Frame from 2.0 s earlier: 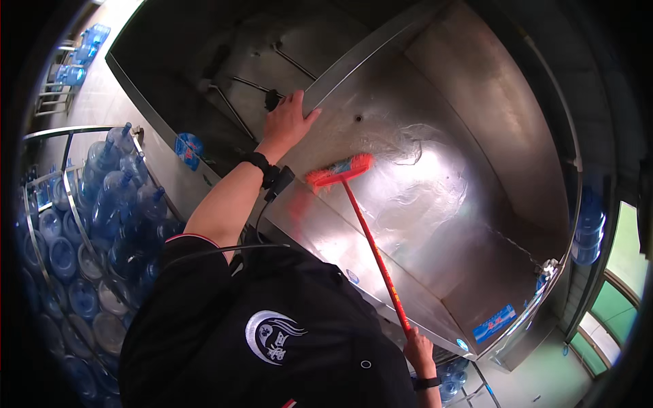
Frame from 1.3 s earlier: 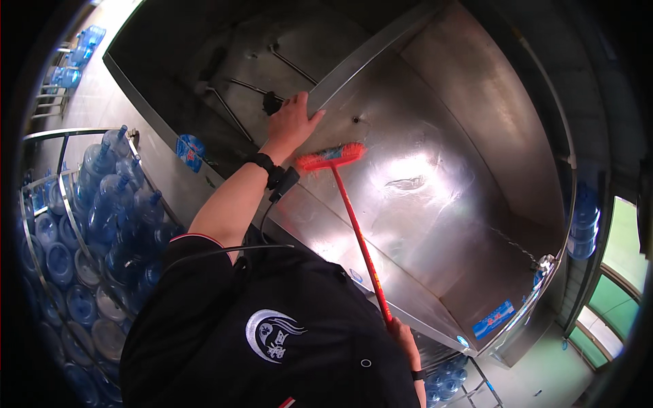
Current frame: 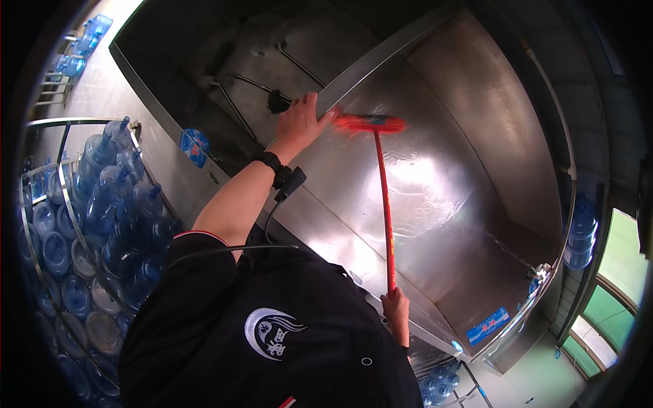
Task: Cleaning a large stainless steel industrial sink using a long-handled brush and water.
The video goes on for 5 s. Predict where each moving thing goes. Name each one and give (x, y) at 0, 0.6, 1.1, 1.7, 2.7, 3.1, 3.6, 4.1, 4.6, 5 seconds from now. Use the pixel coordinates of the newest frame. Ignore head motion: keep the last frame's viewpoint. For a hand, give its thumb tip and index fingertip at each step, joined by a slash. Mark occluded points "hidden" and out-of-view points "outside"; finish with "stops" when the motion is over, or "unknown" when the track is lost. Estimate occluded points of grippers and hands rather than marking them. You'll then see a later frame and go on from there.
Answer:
red long-handled brush: (387, 207) (412, 240) (383, 227) (356, 232) (393, 246) (451, 284) (423, 276) (381, 250) (414, 268) (422, 290)
right hand: (383, 296)/(391, 295) (406, 348)/(416, 346) (394, 322)/(404, 316) (400, 326)/(403, 316) (426, 348)/(434, 337) (478, 344)/(477, 341) (460, 353)/(467, 341) (407, 344)/(415, 336) (409, 362)/(405, 366) (411, 361)/(412, 366)

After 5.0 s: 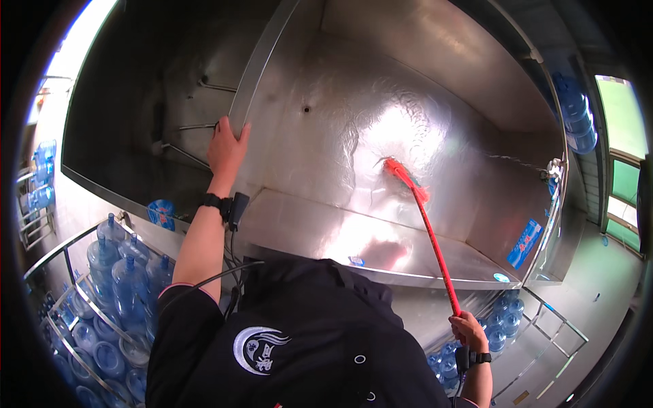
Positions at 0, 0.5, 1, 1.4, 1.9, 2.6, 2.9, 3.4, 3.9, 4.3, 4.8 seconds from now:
red long-handled brush: (434, 243) (437, 150) (440, 194) (441, 246) (437, 138) (419, 166) (397, 153) (425, 192) (404, 172) (400, 218) (386, 227)
right hand: (451, 318)/(454, 322) (452, 217)/(455, 221) (456, 294)/(460, 292) (465, 327)/(469, 325) (480, 207)/(481, 206) (468, 249)/(471, 241) (460, 230)/(461, 218) (478, 271)/(480, 261) (465, 260)/(468, 250) (461, 294)/(463, 285) (455, 301)/(457, 294)

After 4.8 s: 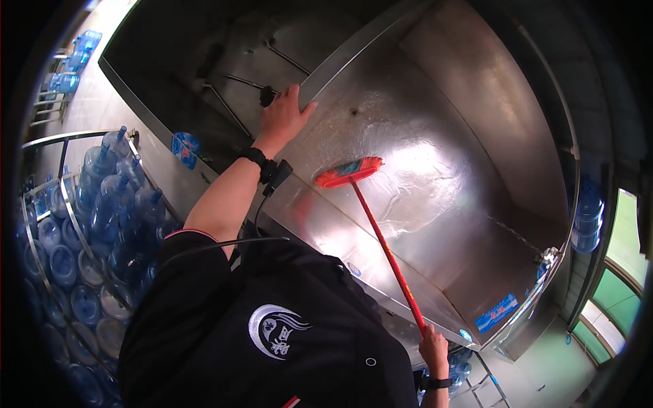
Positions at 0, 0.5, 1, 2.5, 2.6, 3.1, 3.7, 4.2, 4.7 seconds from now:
red long-handled brush: (388, 250) (372, 238) (366, 225) (354, 229) (355, 225) (371, 240) (382, 238) (418, 299) (420, 260)
right hand: (425, 339)/(428, 334) (394, 333)/(399, 327) (381, 315)/(384, 315) (397, 320)/(400, 311) (396, 319)/(400, 312) (402, 344)/(409, 336) (393, 343)/(399, 335) (433, 371)/(435, 371) (435, 344)/(435, 340)

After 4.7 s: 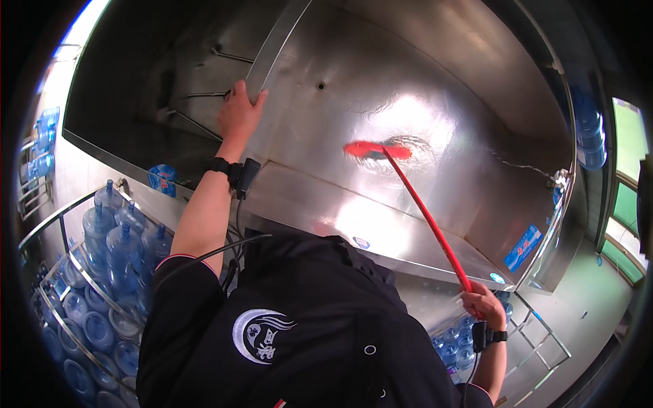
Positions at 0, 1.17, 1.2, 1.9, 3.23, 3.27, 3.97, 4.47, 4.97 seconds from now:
red long-handled brush: (426, 214) (390, 168) (397, 168) (448, 218) (454, 187) (455, 182) (398, 99) (499, 120) (398, 69)
right hand: (464, 298)/(464, 293) (400, 252)/(398, 252) (404, 254)/(402, 254) (435, 268)/(432, 278) (449, 263)/(452, 264) (450, 255)/(453, 256) (422, 190)/(427, 193) (476, 252)/(480, 252) (416, 140)/(419, 147)

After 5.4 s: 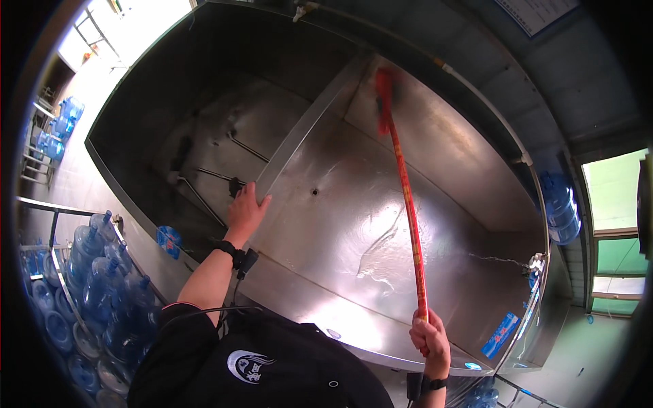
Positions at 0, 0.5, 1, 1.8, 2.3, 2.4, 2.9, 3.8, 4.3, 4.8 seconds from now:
red long-handled brush: (410, 207) (374, 193) (390, 189) (364, 191) (374, 186) (366, 183) (383, 211) (373, 212) (358, 219) (393, 202)
right hand: (418, 318)/(417, 318) (382, 255)/(386, 259) (392, 309)/(391, 308) (362, 271)/(368, 272) (371, 288)/(374, 288) (365, 266)/(372, 267) (388, 323)/(391, 321) (384, 281)/(387, 277) (363, 289)/(368, 288) (396, 311)/(393, 314)

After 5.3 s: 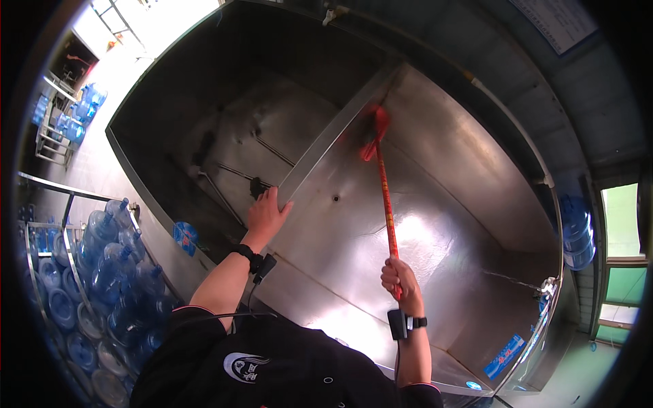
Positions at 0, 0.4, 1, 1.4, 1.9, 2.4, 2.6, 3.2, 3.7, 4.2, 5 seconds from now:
red long-handled brush: (388, 202) (392, 210) (409, 238) (427, 214) (402, 191) (405, 273) (412, 260) (393, 220) (364, 192) (386, 234) (373, 268)
right hand: (392, 263)/(390, 269) (391, 301)/(395, 309) (409, 330)/(412, 333) (450, 317)/(460, 317) (437, 256)/(444, 262) (419, 347)/(415, 357) (413, 328)/(412, 338) (393, 291)/(394, 298) (340, 247)/(340, 255) (394, 309)/(396, 317) (384, 345)/(385, 354)

